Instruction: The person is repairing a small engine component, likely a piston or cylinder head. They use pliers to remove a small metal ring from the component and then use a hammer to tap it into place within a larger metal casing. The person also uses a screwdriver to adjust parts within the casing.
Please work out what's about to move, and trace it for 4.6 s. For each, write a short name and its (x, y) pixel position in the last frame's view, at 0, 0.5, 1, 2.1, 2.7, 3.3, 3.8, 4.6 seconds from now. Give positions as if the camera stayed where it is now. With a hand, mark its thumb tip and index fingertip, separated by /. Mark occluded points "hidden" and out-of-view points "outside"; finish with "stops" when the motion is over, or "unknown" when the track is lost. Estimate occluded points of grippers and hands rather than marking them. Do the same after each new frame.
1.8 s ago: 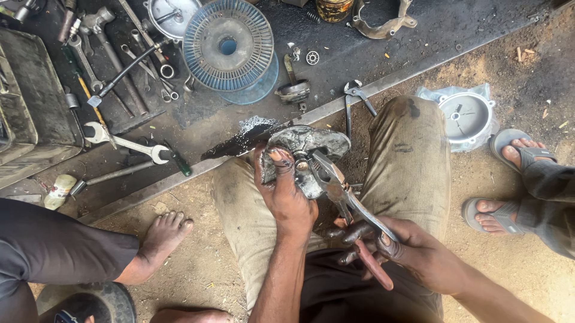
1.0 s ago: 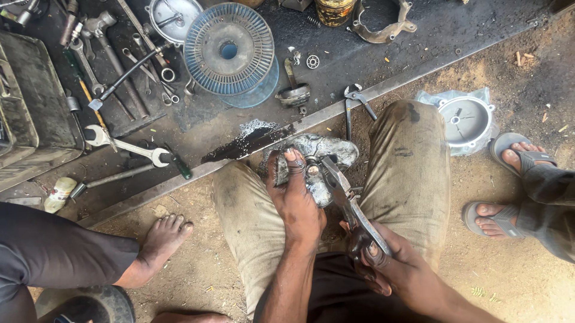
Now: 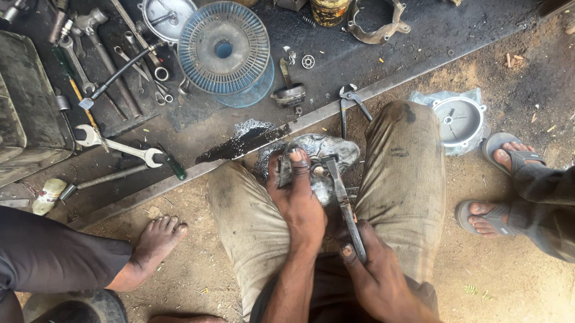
red-handled pliers: (345, 206) (349, 203) (354, 198) (345, 220) (351, 220) (360, 210) (348, 225) (322, 165)
greasy worn metal housing: (320, 163) (318, 163) (312, 166) (316, 137) (316, 142) (337, 154) (326, 162) (243, 154)
left hand: (296, 154)/(298, 149) (293, 165)/(292, 150) (278, 169)/(291, 155) (302, 183)/(282, 159) (302, 193)/(271, 161) (310, 155)/(309, 156) (291, 150)/(295, 157) (211, 158)/(232, 150)
right hand: (345, 247)/(345, 225) (355, 248)/(352, 231) (355, 250)/(348, 227) (387, 252)/(346, 234) (360, 265)/(344, 241) (375, 256)/(371, 235) (366, 272)/(357, 247) (327, 169)/(325, 167)

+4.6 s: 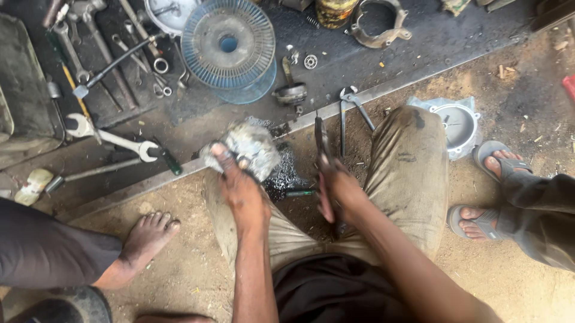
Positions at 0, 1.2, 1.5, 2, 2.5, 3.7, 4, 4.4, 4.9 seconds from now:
red-handled pliers: (323, 166) (314, 178) stops
greasy worn metal housing: (249, 151) (266, 146) (277, 155) (279, 151) (253, 154) (297, 160) (307, 160) (323, 157) (336, 157)
oily shaft with coil spring: hidden hidden hidden hidden hidden hidden hidden (291, 163) (308, 169)
left hand: (217, 154)/(235, 147) (260, 159)/(228, 151) (280, 170)/(247, 153) (274, 169)/(248, 155) (242, 168)/(237, 156) (275, 176)/(271, 158) (280, 175)/(273, 158) (298, 178)/(294, 159) (309, 182)/(306, 161)
right hand: (329, 170)/(325, 169) (301, 165)/(315, 153) (295, 178)/(318, 156) (305, 180)/(337, 159) (318, 120)/(315, 123) (321, 160)/(313, 142) (329, 158)/(319, 135) (334, 147)/(315, 135) (341, 155)/(325, 116)

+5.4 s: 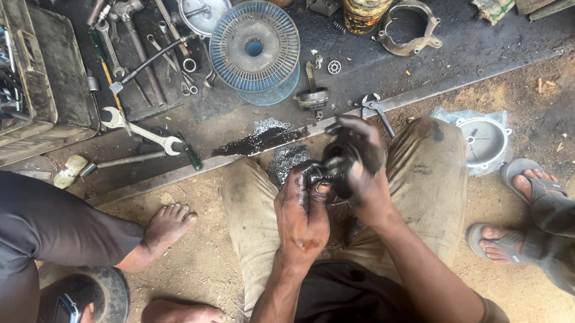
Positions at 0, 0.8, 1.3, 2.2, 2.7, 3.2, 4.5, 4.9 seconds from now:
greasy worn metal housing: (350, 164) (338, 175) (319, 179) (335, 186) (488, 156) (359, 151) (356, 38) (356, 38)
oily shaft with coil spring: (316, 175) (311, 179) (312, 179) (312, 178) (219, 191) (269, 178) (290, 178) (292, 185)
left hand: (321, 180)/(321, 170) (307, 190)/(310, 173) (282, 175)/(302, 165) (304, 174)/(312, 181) (209, 178)/(228, 178) (245, 170)/(267, 181) (275, 174)/(283, 163) (297, 189)/(287, 174)
right hand: (351, 170)/(348, 124) (362, 143)/(326, 138) (320, 191)/(326, 157) (310, 233)/(348, 142) (435, 162)/(498, 130) (385, 125)/(340, 127) (368, 127)/(365, 114) (458, 136)/(456, 136)

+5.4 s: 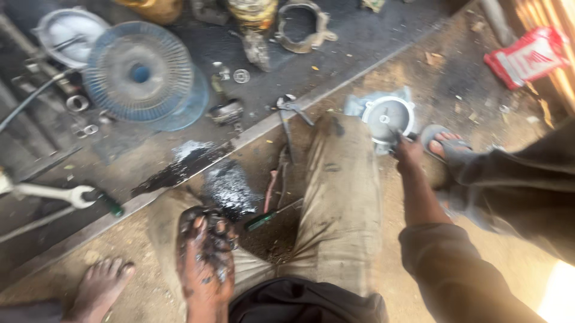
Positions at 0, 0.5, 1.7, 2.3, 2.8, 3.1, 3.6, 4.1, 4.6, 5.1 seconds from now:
oily shaft with coil spring: (214, 231) (218, 217) (233, 217) (249, 219) (247, 213) (235, 210) (216, 232) (227, 229) (211, 232) (231, 218)
clean silver domed casing: (388, 119) (418, 89) (302, 177) (306, 176) (289, 184) (276, 184) (272, 190) (271, 193) (269, 196) (251, 209)
left hand: (198, 227)/(202, 215) (217, 238)/(201, 211) (245, 231)/(220, 204) (262, 235)/(240, 209) (235, 231)/(240, 202) (247, 232)/(238, 207) (206, 234)/(174, 208) (219, 230)/(187, 207) (205, 234)/(189, 208) (239, 220)/(213, 201)
right hand: (397, 128)/(404, 129) (446, 91)/(443, 87) (318, 148)/(308, 156) (326, 151)/(316, 154) (304, 162)/(296, 163) (300, 166)/(291, 163) (293, 175)/(285, 167) (293, 177)/(285, 163) (295, 184)/(286, 165) (272, 190)/(263, 177)

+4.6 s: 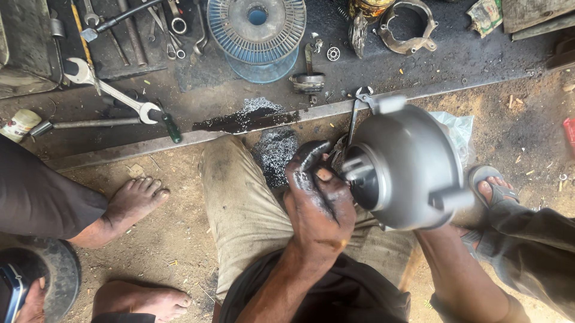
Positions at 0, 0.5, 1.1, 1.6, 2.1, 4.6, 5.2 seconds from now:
oily shaft with coil spring: (338, 178) (340, 176) (331, 176) (321, 204) (326, 205) (193, 178) (223, 90)
clean silver domed casing: (404, 167) (386, 170) (377, 164) (359, 197) (356, 200) (220, 167) (226, 89)
metal-handled hammer: (129, 20) (129, 20) (129, 20) (129, 20) (129, 20) (120, 5) (110, 29)
left hand: (334, 177)/(322, 149) (347, 181)/(330, 154) (305, 172)/(324, 148) (312, 215)/(350, 151) (319, 198)/(347, 159) (193, 172)/(189, 167) (232, 92)/(219, 83)
right hand: (384, 173)/(380, 153) (361, 170)/(353, 156) (351, 190)/(342, 180) (333, 206)/(321, 177) (340, 194)/(325, 192) (149, 33)/(162, 37) (287, 131)/(290, 126)

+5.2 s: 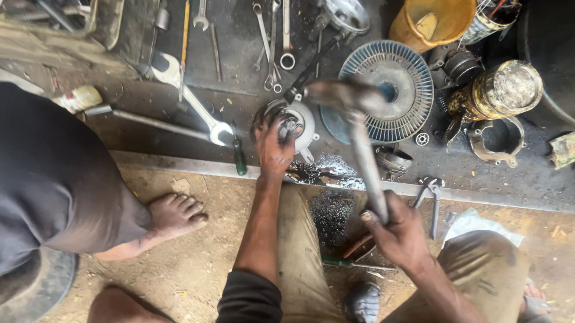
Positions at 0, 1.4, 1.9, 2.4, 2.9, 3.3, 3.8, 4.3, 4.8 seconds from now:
oily shaft with coil spring: (288, 127) (304, 125) (303, 125) (302, 128) (303, 122) stops
metal-handled hammer: (363, 148) (328, 147) (326, 158) (319, 158) (330, 159) (339, 146) (346, 147) (341, 153) (330, 157)
left hand: (297, 133)/(287, 119) (311, 131)/(300, 114) (314, 132)/(303, 113) (316, 132)/(300, 109) (319, 132)/(301, 109) (317, 131)/(299, 108) (319, 133)/(301, 108) (318, 133)/(294, 107) (319, 131)/(298, 104)
right hand: (362, 214)/(367, 209) (355, 176)/(366, 176) (353, 185)/(363, 186) (352, 181)/(361, 180) (359, 183)/(369, 186) (363, 171)/(372, 174) (364, 177)/(372, 175) (357, 178)/(367, 170) (354, 176)/(363, 179)

